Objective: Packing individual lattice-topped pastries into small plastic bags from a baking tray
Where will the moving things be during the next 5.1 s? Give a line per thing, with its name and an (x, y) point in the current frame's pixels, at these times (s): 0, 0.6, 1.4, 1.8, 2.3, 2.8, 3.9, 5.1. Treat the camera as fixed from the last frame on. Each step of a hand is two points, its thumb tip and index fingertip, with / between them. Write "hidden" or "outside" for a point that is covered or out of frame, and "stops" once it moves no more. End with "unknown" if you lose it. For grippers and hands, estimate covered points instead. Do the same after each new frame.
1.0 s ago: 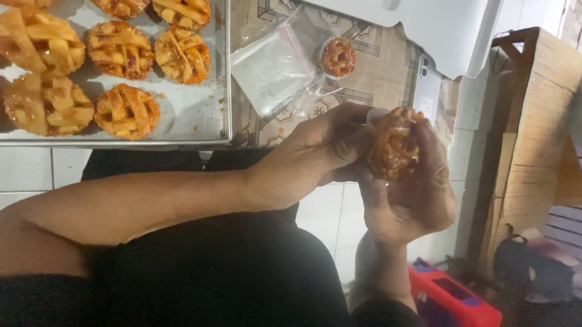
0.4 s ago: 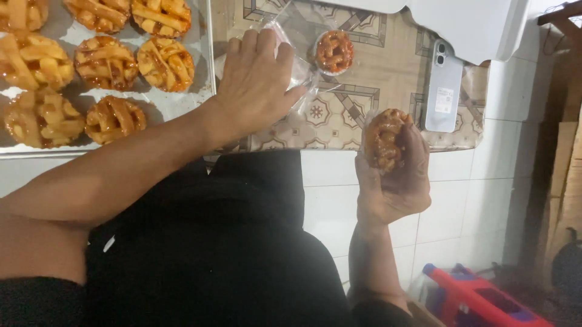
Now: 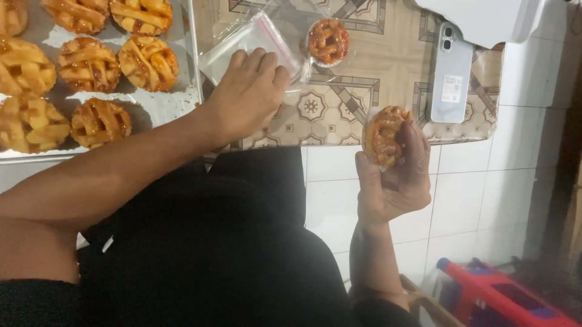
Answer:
small lattice-topped pastry in paper liner: (387, 137) (393, 137) (391, 130) (381, 103) (371, 92) stops
small clear plastic bag: hidden (303, 61) (306, 98) (286, 69) (243, 42) (250, 35) (304, 108) (303, 144)
left hand: (265, 91)/(274, 79) (303, 91)/(283, 98) (308, 115)/(269, 126) (299, 91)/(264, 106) (234, 45)/(225, 70) (247, 36)/(243, 54) (310, 130)/(296, 141) (282, 122)/(278, 140)
right hand: (364, 149)/(412, 129) (369, 151)/(423, 130) (370, 140)/(419, 119) (365, 107)/(398, 93) (361, 101)/(386, 81) (326, 166)/(325, 163) (333, 139)/(324, 133) (306, 178)/(315, 170)

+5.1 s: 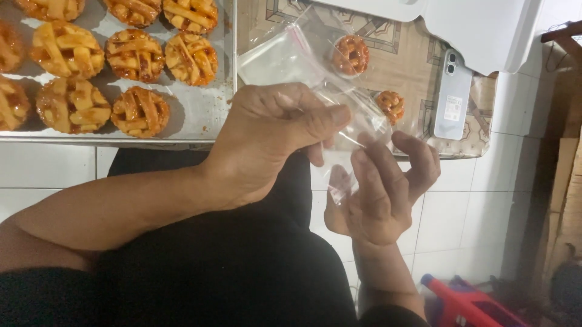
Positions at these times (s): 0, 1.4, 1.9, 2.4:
small clear plastic bag: (355, 136) (318, 102) (319, 93) (308, 69)
left hand: (344, 114)/(335, 130) (317, 75)/(328, 29) (305, 42)/(317, 38) outside/(312, 17)
right hand: (347, 169)/(362, 160) (300, 145)/(295, 111) (308, 144)/(310, 121) (416, 131)/(440, 124)

